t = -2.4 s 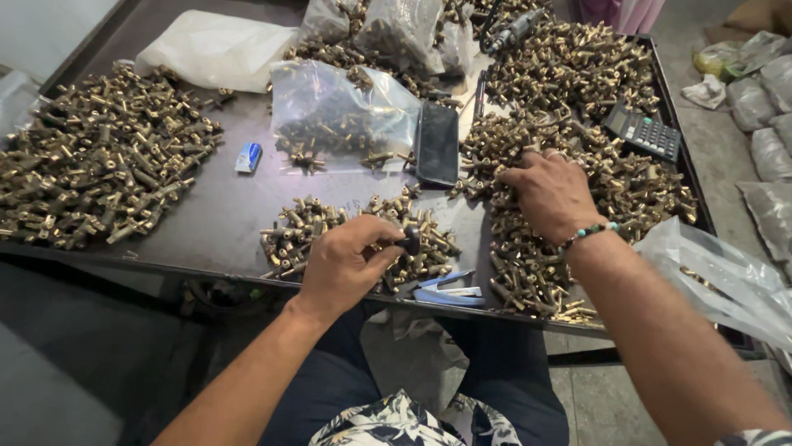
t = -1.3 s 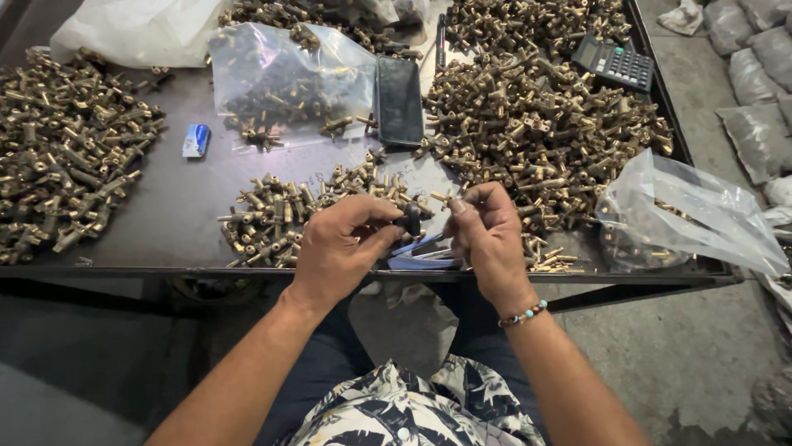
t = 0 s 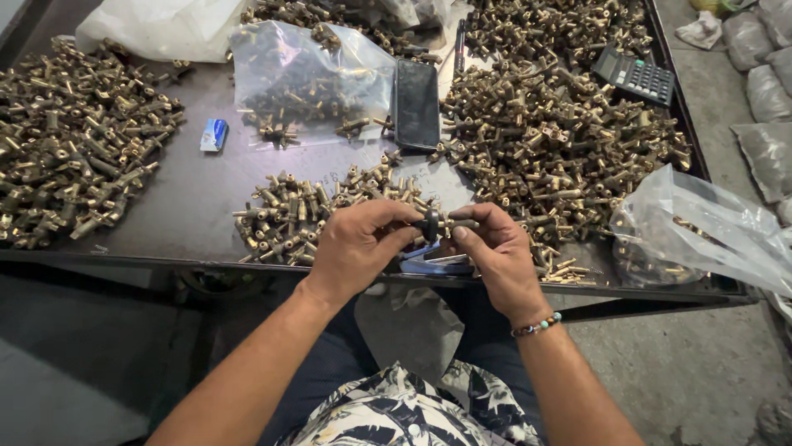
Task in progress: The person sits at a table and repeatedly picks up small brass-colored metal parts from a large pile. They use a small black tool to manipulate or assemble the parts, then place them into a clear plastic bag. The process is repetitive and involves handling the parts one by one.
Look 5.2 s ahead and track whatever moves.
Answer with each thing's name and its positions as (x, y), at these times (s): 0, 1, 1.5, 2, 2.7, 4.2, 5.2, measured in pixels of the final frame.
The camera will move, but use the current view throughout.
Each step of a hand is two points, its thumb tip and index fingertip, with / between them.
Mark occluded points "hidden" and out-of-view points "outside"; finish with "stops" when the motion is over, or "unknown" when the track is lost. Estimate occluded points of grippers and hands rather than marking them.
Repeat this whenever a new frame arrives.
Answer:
small black round tool: (429, 225) (432, 225) (367, 195) (398, 210) (410, 210) (436, 217) (371, 192)
brass valve stem: hidden hidden hidden hidden (516, 177) (452, 219) (411, 214)
left hand: (413, 232)/(417, 217) (415, 238)/(420, 227) (356, 208)/(352, 195) (383, 221)/(383, 207) (395, 226)/(395, 209) (419, 223)/(421, 206) (358, 206)/(359, 189)
right hand: (458, 231)/(456, 218) (454, 226)/(447, 223) (421, 212)/(425, 169) (483, 203)/(491, 189) (499, 172)/(509, 175) (451, 224)/(445, 218) (432, 222)/(428, 205)

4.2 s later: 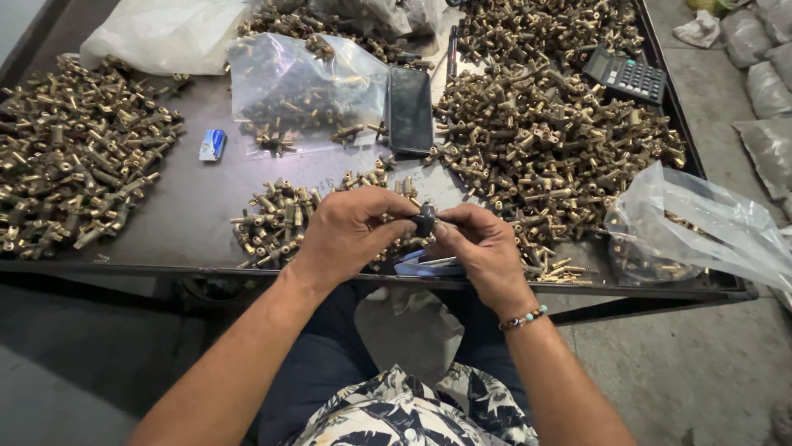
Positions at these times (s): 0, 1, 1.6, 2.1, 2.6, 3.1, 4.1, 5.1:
small black round tool: (424, 221) (360, 198) (368, 215) (373, 218) (401, 213) (402, 232) (354, 206) (403, 218)
brass valve stem: (443, 223) (401, 218) hidden hidden hidden hidden hidden hidden
brass valve stem: hidden hidden hidden (448, 162) (429, 210) (426, 230) (392, 216) hidden
left hand: (408, 227)/(410, 210) (348, 212)/(348, 195) (355, 227)/(352, 211) (362, 230)/(360, 214) (386, 226)/(386, 208) (390, 236)/(394, 216) (343, 219)/(338, 205) (389, 228)/(389, 211)
right hand: (441, 228)/(436, 221) (422, 226)/(419, 209) (457, 187)/(465, 165) (445, 170)/(451, 164) (447, 215)/(442, 203) (436, 245)/(436, 234) (413, 230)/(411, 197) (462, 212)/(461, 197)

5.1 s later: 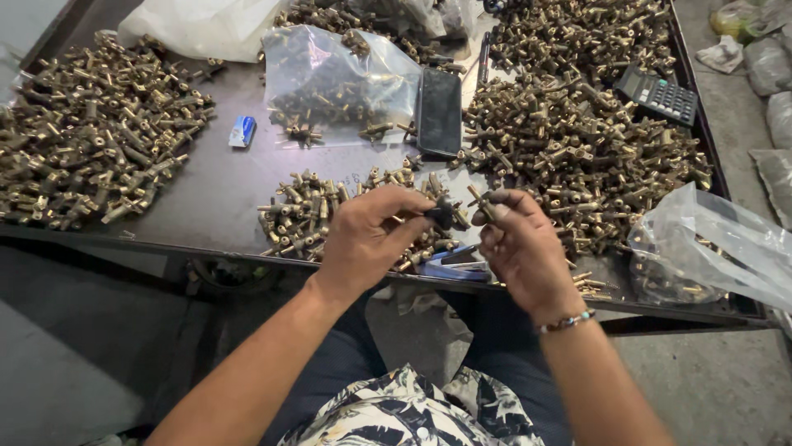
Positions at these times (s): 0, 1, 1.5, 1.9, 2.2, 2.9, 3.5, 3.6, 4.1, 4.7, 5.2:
small black round tool: (442, 214) (453, 217) (440, 229) (442, 227) (398, 197) (395, 200) (411, 211) (419, 215) (431, 219) (436, 222) (458, 224)
brass valve stem: (483, 203) (472, 220) (466, 230) (460, 229) (436, 209) (425, 207) hidden hidden hidden hidden hidden
brass valve stem: hidden hidden hidden hidden hidden hidden hidden hidden hidden (608, 209) (539, 216)
left hand: (427, 223)/(429, 206) (439, 223)/(442, 206) (427, 221)/(428, 218) (427, 233)/(432, 218) (391, 211)/(393, 196) (383, 211)/(381, 195) (400, 222)/(399, 207) (404, 225)/(403, 210) (416, 228)/(418, 212) (420, 233)/(423, 218) (442, 234)/(447, 216)
right hand: (494, 213)/(494, 198) (489, 220)/(474, 222) (464, 238)/(459, 224) (467, 228)/(459, 241) (472, 213)/(463, 217) (579, 213)/(584, 189) (569, 210)/(604, 196) (573, 204)/(605, 189) (573, 198)/(601, 193) (597, 192)/(602, 200) (557, 213)/(547, 200)

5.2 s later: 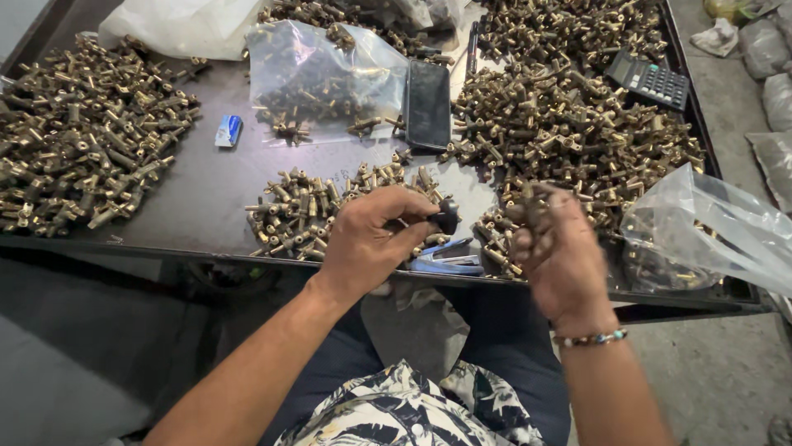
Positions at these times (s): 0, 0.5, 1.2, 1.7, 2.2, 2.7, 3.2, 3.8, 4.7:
small black round tool: (445, 218) (459, 226) (449, 244) (448, 241) (370, 192) (404, 210) (459, 227) (459, 242) (446, 256)
brass valve stem: (530, 208) (484, 234) (474, 241) (465, 249) hidden hidden hidden hidden hidden
brass valve stem: hidden hidden hidden hidden hidden (551, 203) (493, 233) (484, 245) (465, 256)
left hand: (430, 229)/(434, 210) (438, 234)/(444, 215) (436, 240)/(443, 229) (426, 250)/(432, 240) (358, 205)/(353, 189) (392, 221)/(390, 206) (440, 237)/(446, 219) (440, 248)/(445, 231) (431, 259)/(437, 242)
right hand: (548, 204)/(538, 191) (508, 229)/(491, 250) (470, 253)/(465, 243) (473, 244)/(465, 259) (460, 216)/(482, 179) (552, 210)/(564, 201) (497, 247)/(493, 228) (478, 258)/(474, 239) (478, 257)/(471, 260)

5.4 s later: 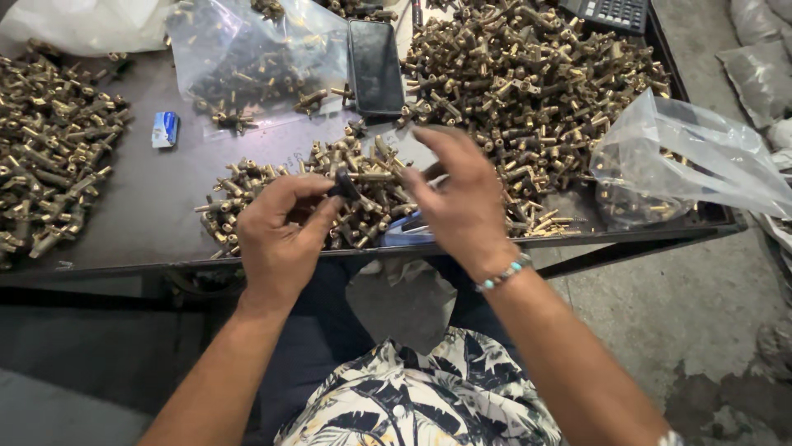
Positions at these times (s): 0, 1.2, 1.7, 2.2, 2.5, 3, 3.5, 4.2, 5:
small black round tool: (344, 185) (375, 191) (401, 191) (395, 193) (402, 209) (396, 212) (383, 216) (307, 187) (352, 193)
brass valve stem: hidden (478, 175) (450, 173) (433, 190) (431, 204) (424, 210) (414, 212) hidden hidden
left hand: (337, 198)/(327, 185) (364, 207)/(357, 190) (390, 208)/(385, 192) (384, 202)/(381, 186) (386, 222)/(380, 202) (382, 222)/(385, 205) (359, 235)/(368, 215) (295, 203)/(289, 186) (341, 211)/(335, 193)
right hand: (406, 171)/(418, 132) (478, 146)/(480, 145) (467, 168)/(460, 158) (441, 193)/(444, 176) (430, 212)/(429, 192) (418, 223)/(419, 205) (422, 211)/(414, 211) (446, 169)/(445, 143) (482, 124)/(498, 122)

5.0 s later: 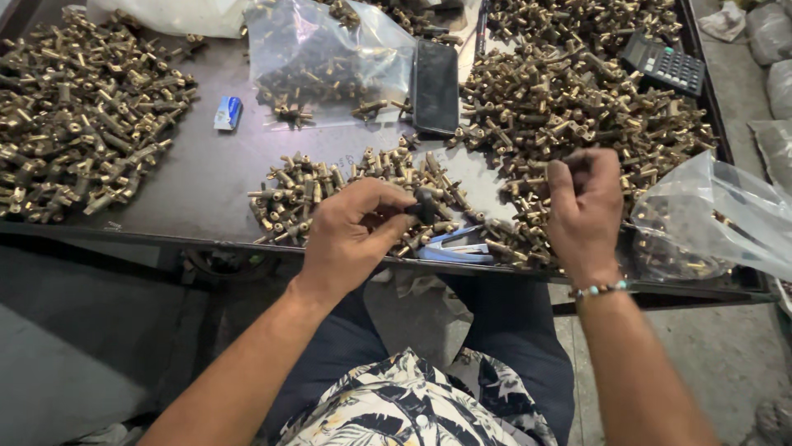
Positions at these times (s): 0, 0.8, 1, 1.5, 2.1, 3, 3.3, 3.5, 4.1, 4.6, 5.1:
small black round tool: (423, 206) (461, 224) (451, 234) (451, 255) (372, 190) (436, 219) (459, 220) (457, 219) (434, 228) (415, 224) (376, 195)
brass valve stem: (577, 176) (484, 227) (471, 236) (467, 255) hidden hidden hidden hidden hidden hidden hidden
brass valve stem: hidden hidden hidden hidden hidden (523, 193) (491, 215) (479, 218) (463, 228) (444, 222) hidden
left hand: (409, 221)/(408, 204) (441, 235)/(444, 215) (436, 228)/(442, 218) (426, 263)/(435, 249) (359, 200)/(354, 185) (420, 232)/(423, 214) (441, 233)/(443, 212) (439, 232)/(441, 211) (419, 222)/(425, 212) (401, 233)/(406, 221) (363, 207)/(360, 192)
right hand: (549, 160)/(564, 160) (495, 240)/(496, 223) (487, 248)/(489, 236) (480, 252)/(468, 245) (487, 199)/(495, 164) (536, 182)/(539, 179) (513, 200)/(503, 212) (505, 208)/(496, 222) (468, 245)/(469, 227) (467, 218)/(459, 235) (515, 201)/(526, 173)

